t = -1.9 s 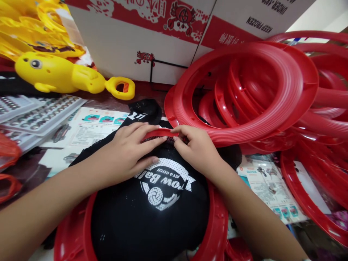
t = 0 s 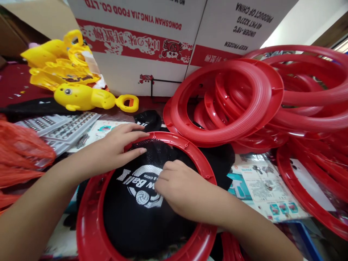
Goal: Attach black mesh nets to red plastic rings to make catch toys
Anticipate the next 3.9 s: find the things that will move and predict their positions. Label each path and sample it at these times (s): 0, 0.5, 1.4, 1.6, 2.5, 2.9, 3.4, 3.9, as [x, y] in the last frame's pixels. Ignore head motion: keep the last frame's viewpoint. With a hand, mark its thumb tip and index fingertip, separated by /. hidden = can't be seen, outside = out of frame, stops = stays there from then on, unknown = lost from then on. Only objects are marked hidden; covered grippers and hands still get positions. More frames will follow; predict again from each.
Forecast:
red plastic ring: [147, 203] [153, 210] [153, 208] [153, 207] [148, 204] stops
left hand: [147, 150]/[150, 136] [155, 151]/[153, 151] [155, 147]/[152, 149] [154, 147]/[151, 146] [145, 147]/[155, 148] [145, 149]/[155, 149] [148, 150]/[158, 148] [147, 152]/[165, 148]
right hand: [163, 191]/[164, 196] [164, 160]/[164, 153] [161, 147]/[160, 150] [164, 147]/[160, 146] [164, 147]/[157, 149] [164, 148]/[160, 151] [171, 144]/[165, 139] [173, 147]/[165, 142]

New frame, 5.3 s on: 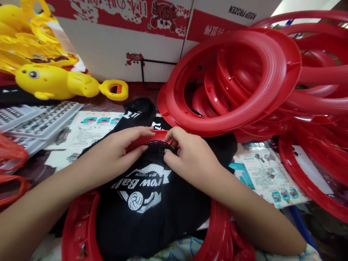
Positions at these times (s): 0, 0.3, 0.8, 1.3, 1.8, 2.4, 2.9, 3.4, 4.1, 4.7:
black mesh net with Throw Ball logo: [148, 197] [147, 194] [148, 194] [149, 195] [151, 192] [151, 192] [151, 193] stops
left hand: [150, 144]/[157, 135] [149, 142]/[154, 140] [149, 142]/[150, 147] [150, 142]/[150, 144] [149, 146]/[161, 142] [150, 150]/[164, 145] [149, 153]/[167, 146] [151, 154]/[165, 145] [148, 154]/[166, 144] [146, 157]/[168, 149]
right hand: [171, 150]/[166, 144] [166, 147]/[152, 142] [164, 148]/[158, 147] [165, 150]/[159, 148] [175, 144]/[175, 147] [180, 143]/[176, 148] [181, 144]/[178, 149] [179, 145]/[176, 149] [177, 148]/[170, 150] [188, 146]/[181, 145]

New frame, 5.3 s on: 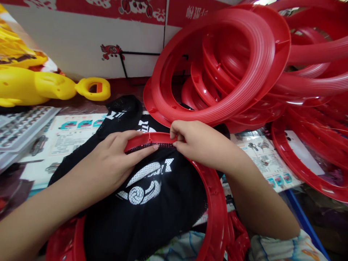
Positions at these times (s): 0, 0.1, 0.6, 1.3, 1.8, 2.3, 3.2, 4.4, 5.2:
red plastic ring: [138, 209] [138, 209] [128, 209] [141, 208] [140, 209] [141, 209] [140, 209] [136, 210] [129, 214]
black mesh net with Throw Ball logo: [144, 194] [144, 195] [136, 197] [137, 194] [139, 197] [139, 197] [140, 197] [135, 200] [128, 203]
left hand: [134, 157]/[157, 146] [134, 157]/[157, 146] [123, 149]/[134, 131] [131, 138]/[136, 122] [135, 144]/[138, 144] [135, 141]/[134, 146] [134, 148]/[150, 139] [116, 151]/[129, 135] [127, 140]/[132, 144]
right hand: [180, 141]/[175, 142] [180, 141]/[174, 142] [170, 148]/[183, 153] [154, 147]/[156, 149] [157, 147]/[147, 149] [155, 145]/[149, 145] [166, 136]/[155, 131] [150, 169]/[166, 164] [154, 149]/[134, 151]

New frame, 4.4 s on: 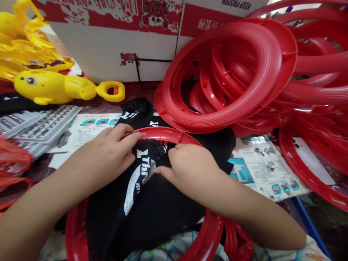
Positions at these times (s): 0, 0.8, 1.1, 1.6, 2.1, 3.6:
left hand: [129, 149]/[141, 134] [140, 139]/[143, 143] [143, 140]/[144, 142] [143, 140]/[144, 142] [144, 139]/[143, 143] [143, 146]/[160, 139]
right hand: [159, 167]/[174, 163] [165, 148]/[147, 149] [164, 147]/[153, 148] [162, 146]/[152, 143] [161, 146]/[152, 142] [173, 139]/[162, 140]

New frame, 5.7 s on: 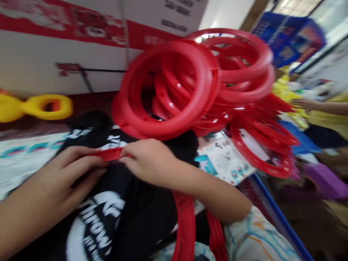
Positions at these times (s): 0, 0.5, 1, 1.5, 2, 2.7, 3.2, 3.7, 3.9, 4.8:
red plastic ring: [106, 221] [86, 229] [87, 233] [73, 232] [79, 230] [64, 238] [98, 235] [87, 240] [89, 238] [91, 237]
black mesh net with Throw Ball logo: [103, 217] [91, 222] [93, 225] [80, 224] [75, 226] [69, 229] [96, 226] [92, 233] [93, 231] [94, 229]
left hand: [106, 167]/[115, 161] [94, 166]/[107, 156] [88, 170]/[114, 157] [72, 158]/[80, 142] [56, 159]/[57, 138] [48, 165]/[48, 135] [83, 156]/[90, 140] [90, 162]/[94, 160] [88, 158]/[91, 160] [89, 156]/[95, 155]
right hand: [119, 156]/[121, 161] [123, 150]/[126, 156] [124, 150]/[127, 157] [106, 173]/[134, 172] [109, 176]/[112, 169] [105, 158]/[101, 153] [110, 155]/[119, 163] [104, 166]/[91, 164] [112, 161]/[95, 165] [115, 151]/[108, 153]

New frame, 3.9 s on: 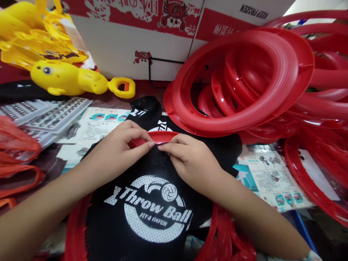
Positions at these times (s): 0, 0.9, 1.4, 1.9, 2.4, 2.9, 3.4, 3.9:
left hand: [153, 141]/[152, 143] [153, 139]/[154, 139] [154, 146]/[167, 143] [150, 146]/[165, 141] [141, 144]/[149, 131] [153, 142]/[154, 145] [154, 138]/[152, 142] [152, 142]/[153, 142]
right hand: [170, 149]/[157, 148] [173, 141]/[167, 141] [176, 142]/[168, 137] [177, 138]/[171, 132] [170, 161]/[176, 162] [166, 160]/[156, 159] [166, 150]/[159, 144] [168, 152]/[161, 149]

